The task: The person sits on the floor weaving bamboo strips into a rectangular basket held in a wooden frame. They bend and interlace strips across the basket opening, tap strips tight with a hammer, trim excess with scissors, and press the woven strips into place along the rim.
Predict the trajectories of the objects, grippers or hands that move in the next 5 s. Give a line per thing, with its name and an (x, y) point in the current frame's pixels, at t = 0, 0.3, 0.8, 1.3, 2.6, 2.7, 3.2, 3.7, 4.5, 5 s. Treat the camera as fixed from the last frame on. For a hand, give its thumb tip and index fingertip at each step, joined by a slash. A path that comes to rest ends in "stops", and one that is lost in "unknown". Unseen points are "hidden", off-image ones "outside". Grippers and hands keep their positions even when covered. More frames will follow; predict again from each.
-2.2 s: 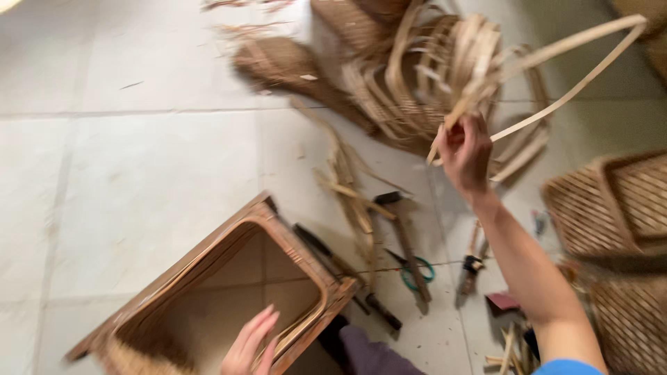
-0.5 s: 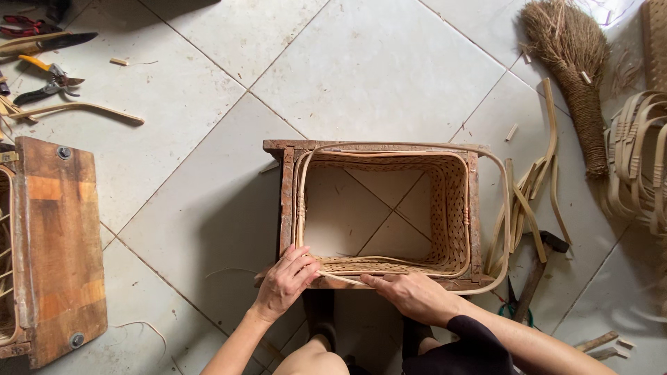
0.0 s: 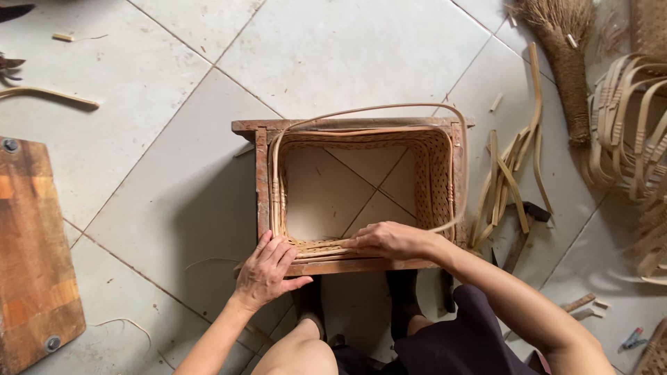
bent bamboo rim hoop: (367, 179) (366, 185) (353, 199) (354, 192) (355, 200) (356, 201) (360, 201) (359, 201) (356, 184) (371, 177)
wooden frame holding a woven basket: (360, 195) (360, 195) (360, 195) (360, 195) (360, 195) (360, 195) (360, 195) (360, 195) (363, 194) (374, 190)
left hand: (306, 276)/(293, 250) (303, 283)/(294, 255) (302, 292)/(289, 265) (301, 300)/(289, 273) (302, 294)/(286, 268) (302, 293)/(287, 268) (306, 294)/(291, 270) (305, 295)/(290, 271) (303, 279)/(288, 256) (321, 263)/(308, 240)
right hand: (360, 256)/(342, 246) (359, 260)/(345, 252) (469, 163)/(478, 160) (455, 148)/(456, 155) (444, 279)/(437, 258) (447, 278)/(439, 261) (404, 281)/(402, 262) (389, 280)/(389, 264) (448, 262)/(439, 246) (454, 251)/(450, 233)

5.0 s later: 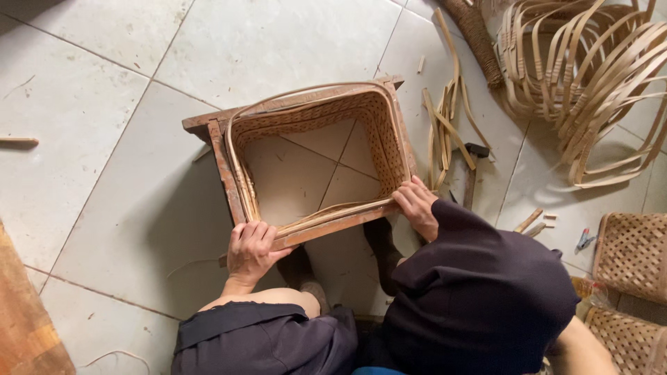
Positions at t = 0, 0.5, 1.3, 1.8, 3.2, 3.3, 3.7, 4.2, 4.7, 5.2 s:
bent bamboo rim hoop: (315, 161) (319, 151) (307, 159) (308, 159) (311, 167) (308, 166) (304, 176) (305, 179) (310, 174) (311, 174)
wooden frame holding a woven basket: (315, 169) (315, 163) (306, 169) (306, 170) (283, 155) stops
left hand: (290, 249)/(272, 232) (295, 239)/(278, 221) (289, 258)/(270, 237) (290, 255)/(267, 239) (288, 265)/(268, 246) (286, 265)/(266, 248) (202, 158)/(191, 158) (208, 162)/(193, 163) (212, 156)/(192, 158) (212, 156)/(193, 156)
right hand: (402, 207)/(394, 192) (403, 190)/(401, 186) (403, 149)/(403, 144) (392, 184)/(403, 158) (288, 97)/(286, 92) (287, 103)/(289, 100) (281, 116)/(282, 113) (288, 134)/(292, 130) stops

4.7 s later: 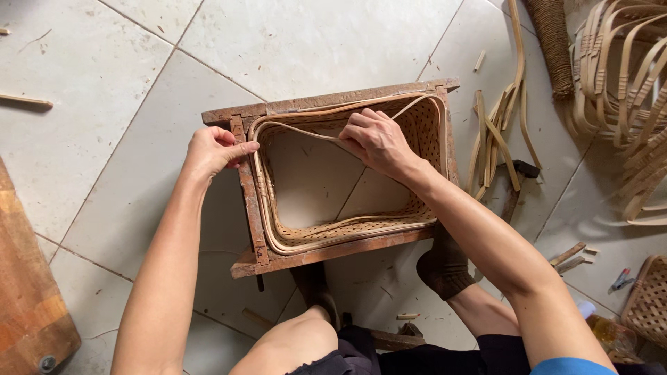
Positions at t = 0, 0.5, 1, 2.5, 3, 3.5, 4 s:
bent bamboo rim hoop: (349, 177) (350, 177) (336, 176) (327, 174) (328, 173) (335, 159) (331, 188)
left hand: (255, 146)/(235, 145) (255, 145)/(236, 144) (332, 134)/(351, 105) (348, 134)/(344, 131) (347, 132)/(342, 129) (348, 125)/(337, 85) (344, 147)/(332, 94)
right hand: (340, 141)/(346, 138) (336, 136)/(343, 133) (350, 136)/(342, 114) (436, 141)/(438, 141) (437, 139)/(439, 140) (466, 197)/(459, 172) (411, 249)/(410, 233)

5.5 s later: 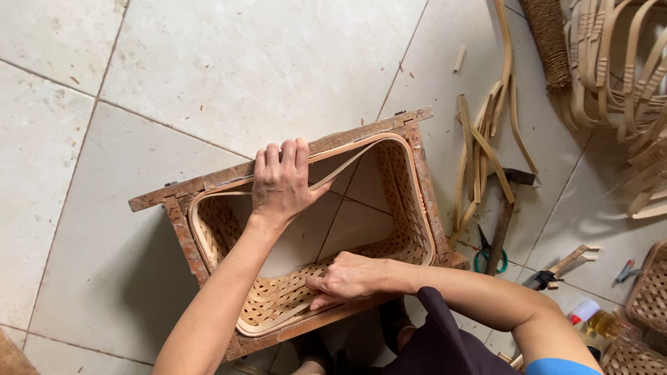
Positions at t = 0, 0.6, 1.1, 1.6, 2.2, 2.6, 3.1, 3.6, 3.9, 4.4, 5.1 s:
bent bamboo rim hoop: (313, 231) (309, 234) (314, 223) (312, 213) (292, 219) (284, 220) (286, 221) (302, 209) (319, 199) stops
left hand: (329, 180)/(296, 142) (323, 177)/(294, 151) (265, 274)/(267, 263) (235, 292)/(235, 297) (326, 295)/(328, 269) (344, 278)/(342, 267) (347, 279)/(345, 266) (348, 288)/(344, 252) (339, 269)/(348, 238) (351, 279)/(347, 245) (336, 266)/(349, 246)
right hand: (315, 306)/(324, 286) (309, 304)/(314, 282) (311, 298)/(315, 278) (309, 285)/(323, 270) (392, 259)/(387, 249) (408, 249)/(422, 242) (418, 254)/(422, 247) (410, 243)/(404, 233) (242, 226)/(251, 220) (203, 237)/(229, 223) (212, 238)/(237, 228)

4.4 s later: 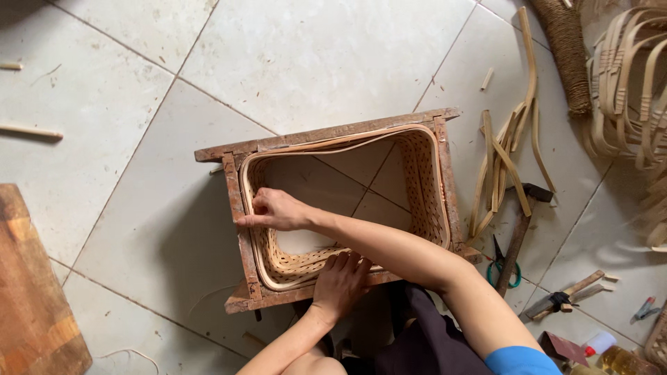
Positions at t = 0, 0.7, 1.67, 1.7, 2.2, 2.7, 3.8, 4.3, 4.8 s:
bent bamboo rim hoop: (344, 206) (348, 207) (279, 176) (274, 171) (276, 141) (279, 133) (320, 189) (323, 196) (322, 199)
wooden frame holding a woven basket: (342, 208) (342, 208) (297, 180) (291, 175) (303, 154) (296, 151) (345, 199) (350, 201) (350, 201)
dark-bladed knife with wooden handle: hidden hidden (476, 216) (476, 216) (476, 216) (476, 216) (491, 264) (474, 263) (520, 248)
left hand: (367, 288)/(368, 255) (356, 272)/(370, 254) (285, 267)/(305, 226) (274, 263)/(297, 221) (343, 241)/(335, 211) (328, 241)/(341, 208) (428, 157)/(397, 147) (432, 168)/(397, 161) (432, 172)/(398, 157)
right hand: (241, 225)/(263, 218) (250, 226)/(272, 222) (444, 185)/(439, 185) (466, 185)/(462, 185) (448, 216)/(461, 215) (438, 207)/(447, 193) (447, 198)/(454, 198) (435, 199)/(441, 199) (446, 203)/(441, 205)

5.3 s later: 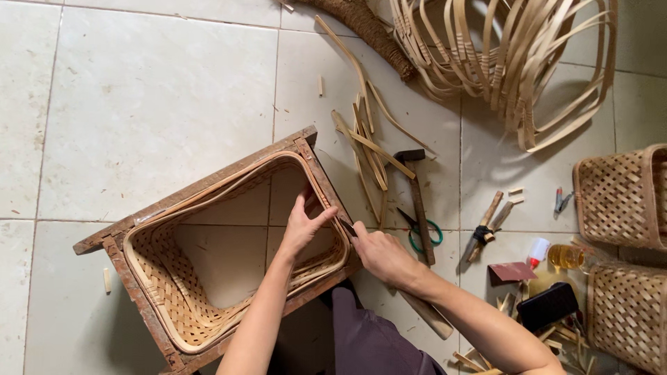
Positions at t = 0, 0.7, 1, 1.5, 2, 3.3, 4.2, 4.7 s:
bent bamboo rim hoop: (237, 250) (233, 250) (226, 251) (207, 237) (168, 199) (215, 255) (246, 240) (243, 245)
wooden frame holding a woven basket: (236, 252) (236, 252) (229, 253) (209, 240) (163, 209) (168, 303) (209, 264) (203, 269)
dark-bladed knife with wooden handle: (396, 279) (394, 262) (392, 274) (410, 246) hidden hidden hidden hidden
straight bamboo stick: (382, 206) (382, 206) (382, 206) (382, 206) (360, 238) (9, 252) outside outside
left hand: (332, 206)/(310, 185) (334, 212)/(315, 188) (338, 276)/(321, 255) (306, 280)/(312, 249) (288, 255)/(266, 236) (306, 219)/(306, 209) (301, 221)/(293, 209) (299, 226)/(290, 213)
right hand: (353, 238)/(361, 234) (353, 235)/(356, 238) (345, 237)/(354, 235) (395, 222)/(402, 215) (366, 208)/(359, 203) (133, 187)/(155, 176) (204, 193)/(192, 180) (207, 202)/(197, 195)

